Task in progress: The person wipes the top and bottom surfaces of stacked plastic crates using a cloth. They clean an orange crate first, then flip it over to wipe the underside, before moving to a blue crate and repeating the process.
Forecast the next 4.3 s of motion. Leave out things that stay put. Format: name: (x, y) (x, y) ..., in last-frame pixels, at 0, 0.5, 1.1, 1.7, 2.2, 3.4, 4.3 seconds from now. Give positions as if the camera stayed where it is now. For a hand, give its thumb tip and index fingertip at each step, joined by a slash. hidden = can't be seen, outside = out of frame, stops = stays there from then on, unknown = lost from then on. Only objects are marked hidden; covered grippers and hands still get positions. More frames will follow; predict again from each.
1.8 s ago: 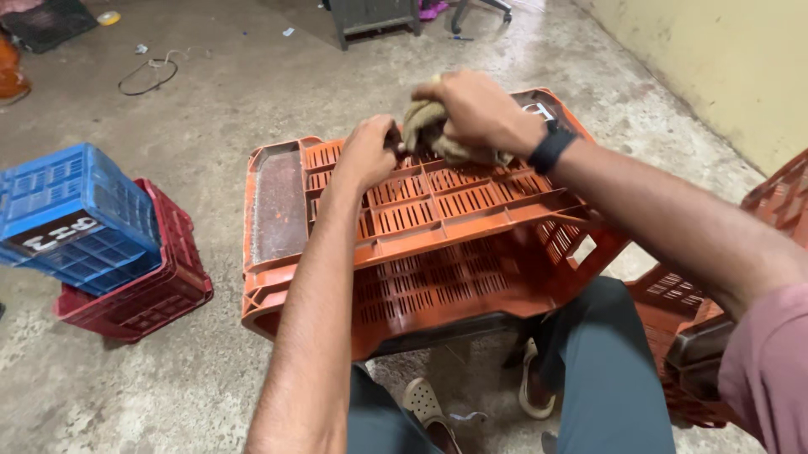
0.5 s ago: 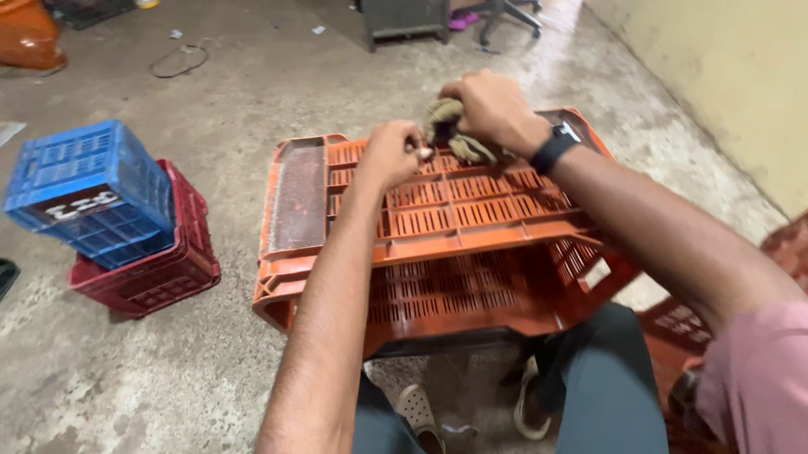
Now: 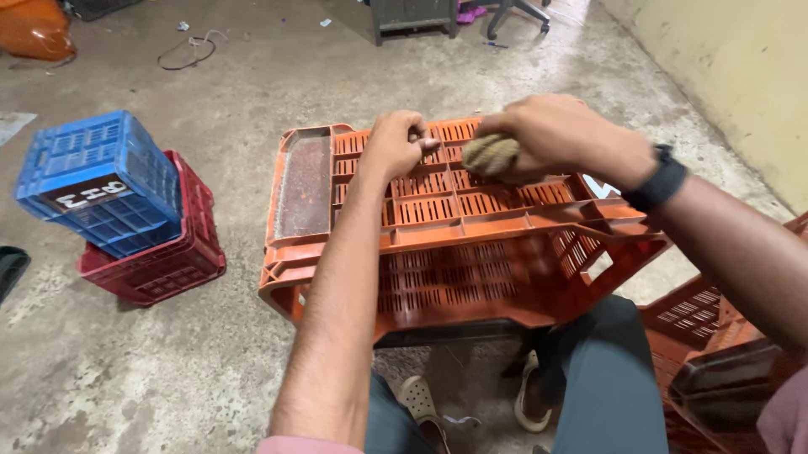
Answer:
khaki cleaning cloth: (495, 156) (471, 153) (542, 145) (460, 134) (511, 152) (410, 127) (427, 127)
left hand: (427, 143)/(424, 146) (425, 142)/(426, 135) (441, 140)/(428, 139) (436, 143)/(429, 127) (435, 141)/(427, 138) (396, 228)/(388, 194) (399, 229)/(393, 201)
right hand: (490, 170)/(479, 134) (475, 145)/(441, 130) (533, 120)/(525, 116) (443, 114)/(429, 100) (512, 151)/(486, 130) (402, 101)/(393, 96) (432, 109)/(437, 105)

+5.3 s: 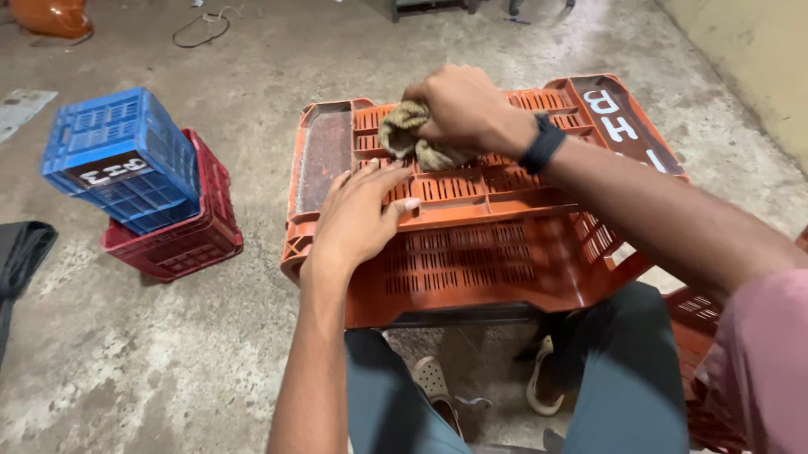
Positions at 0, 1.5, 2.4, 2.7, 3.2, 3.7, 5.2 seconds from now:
khaki cleaning cloth: (419, 136) (345, 103) (398, 179) (373, 133) (377, 113) (393, 185) (441, 157)
left hand: (413, 197)/(404, 165) (383, 164)/(343, 106) (348, 127)/(302, 102) (343, 138)/(313, 100) (342, 136)/(311, 101) (326, 128)/(300, 104) (406, 153)/(397, 141)
right hand: (412, 124)/(408, 101) (345, 93)/(333, 68) (406, 186)/(388, 174) (365, 117)/(351, 97) (369, 97)/(362, 79) (393, 196)/(376, 169) (454, 174)/(440, 139)

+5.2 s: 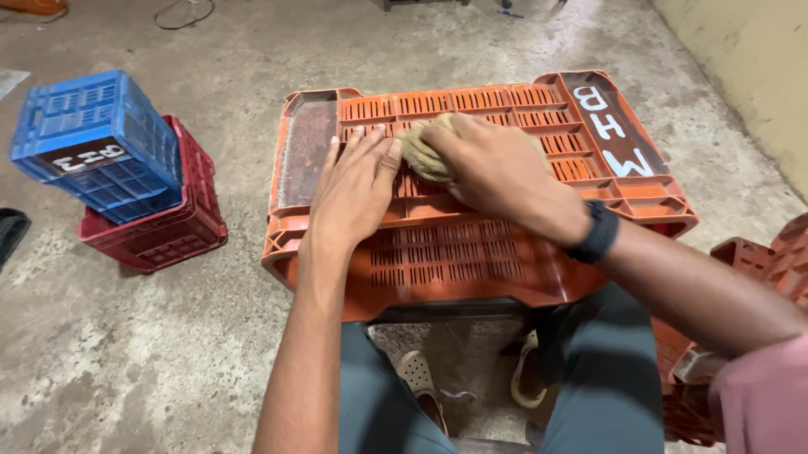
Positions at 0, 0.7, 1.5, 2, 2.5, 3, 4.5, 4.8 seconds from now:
khaki cleaning cloth: (432, 151) (448, 145) (392, 123) (560, 156) (472, 172) (583, 155) (446, 167) (362, 192)
left hand: (397, 147)/(388, 135) (405, 149)/(399, 148) (393, 141)/(386, 158) (385, 140)/(394, 156) (389, 129)/(399, 149) (363, 132)/(391, 151) (393, 197)/(391, 178) (359, 276)/(341, 264)
right hand: (445, 169)/(431, 134) (459, 131)/(447, 107) (384, 105)/(388, 91) (568, 161)/(553, 121) (481, 180)/(461, 146) (588, 165)/(589, 124) (455, 175)/(429, 139) (362, 203)/(325, 200)

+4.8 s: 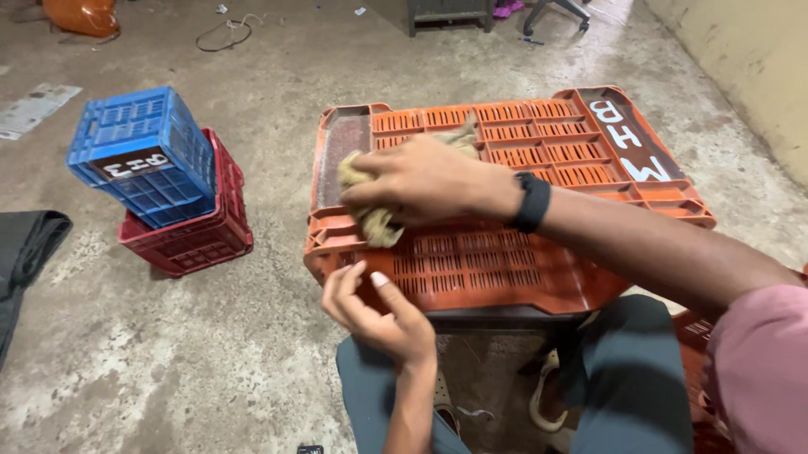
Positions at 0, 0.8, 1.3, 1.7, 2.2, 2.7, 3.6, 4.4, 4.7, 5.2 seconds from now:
khaki cleaning cloth: (381, 195) (346, 139) (368, 210) (344, 141) (359, 185) (378, 149) (393, 172) (413, 174) (495, 175) (473, 191)
left hand: (376, 274)/(360, 262) (306, 169)/(276, 154) (276, 174)/(262, 154) (299, 168)/(284, 164) (283, 165)/(265, 166) (307, 157)/(247, 168) (326, 160)/(297, 163) (357, 180)/(351, 175) (355, 176)/(341, 158) (352, 179)/(344, 159)
right hand: (381, 206)/(346, 201) (330, 117)/(329, 107) (328, 208)/(323, 194) (329, 129)/(320, 126) (336, 175)/(328, 175) (358, 143)/(369, 131) (356, 177)/(348, 164) (404, 155)/(410, 154) (506, 163)/(478, 152) (470, 179)/(451, 160)

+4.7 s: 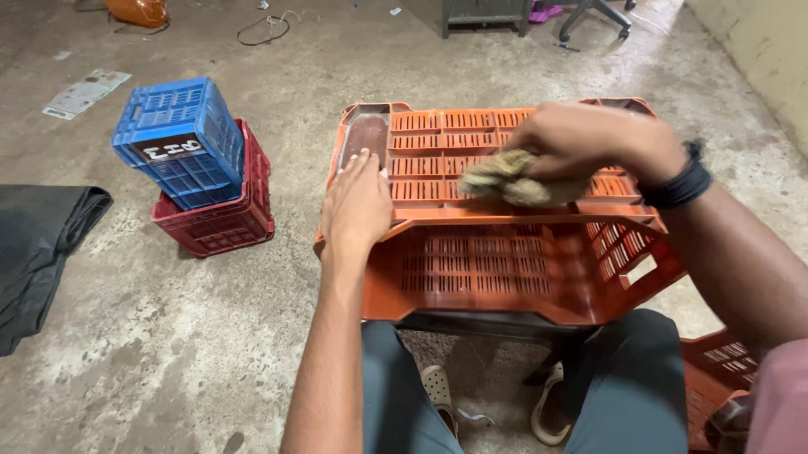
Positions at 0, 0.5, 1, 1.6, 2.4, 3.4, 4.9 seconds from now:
khaki cleaning cloth: (518, 180) (494, 194) (609, 181) (582, 124) (450, 160) (588, 197) (525, 209)
left hand: (379, 172)/(369, 154) (377, 174)/(371, 154) (368, 187)/(374, 158) (371, 193)/(374, 162) (347, 171)/(328, 145) (363, 184)/(362, 164) (378, 211)/(377, 198)
right hand: (530, 169)/(503, 156) (491, 182)/(474, 162) (636, 179)/(613, 149) (588, 98)/(583, 89) (446, 177)/(430, 155) (579, 214)/(585, 184) (526, 225)/(534, 190)

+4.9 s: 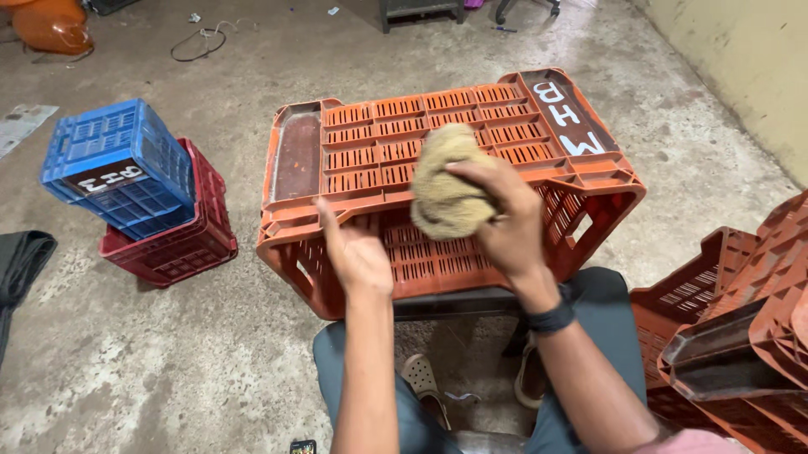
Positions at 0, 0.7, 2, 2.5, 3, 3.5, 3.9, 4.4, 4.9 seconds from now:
orange plastic crate: (444, 193) (448, 190) (309, 111) (367, 127) (435, 164) (516, 169) (516, 169) hidden hidden
khaki cleaning cloth: (451, 184) (592, 283) hidden hidden hidden (491, 248) (449, 179) (520, 250) hidden
left hand: (319, 208)/(320, 197) (367, 181)/(358, 169) (300, 91)/(278, 86) (396, 146)/(379, 142) (442, 218)/(438, 202) (448, 198)/(446, 196) (354, 150)/(360, 149) (254, 186)/(239, 181) (166, 156)/(136, 141)
right hand: (455, 199)/(454, 165) (618, 267)/(626, 242) (467, 413)/(454, 392) (484, 361)/(475, 339) (520, 302)/(515, 280) (530, 227)/(528, 215) (456, 170)/(469, 151) (539, 252)/(542, 220) unknown

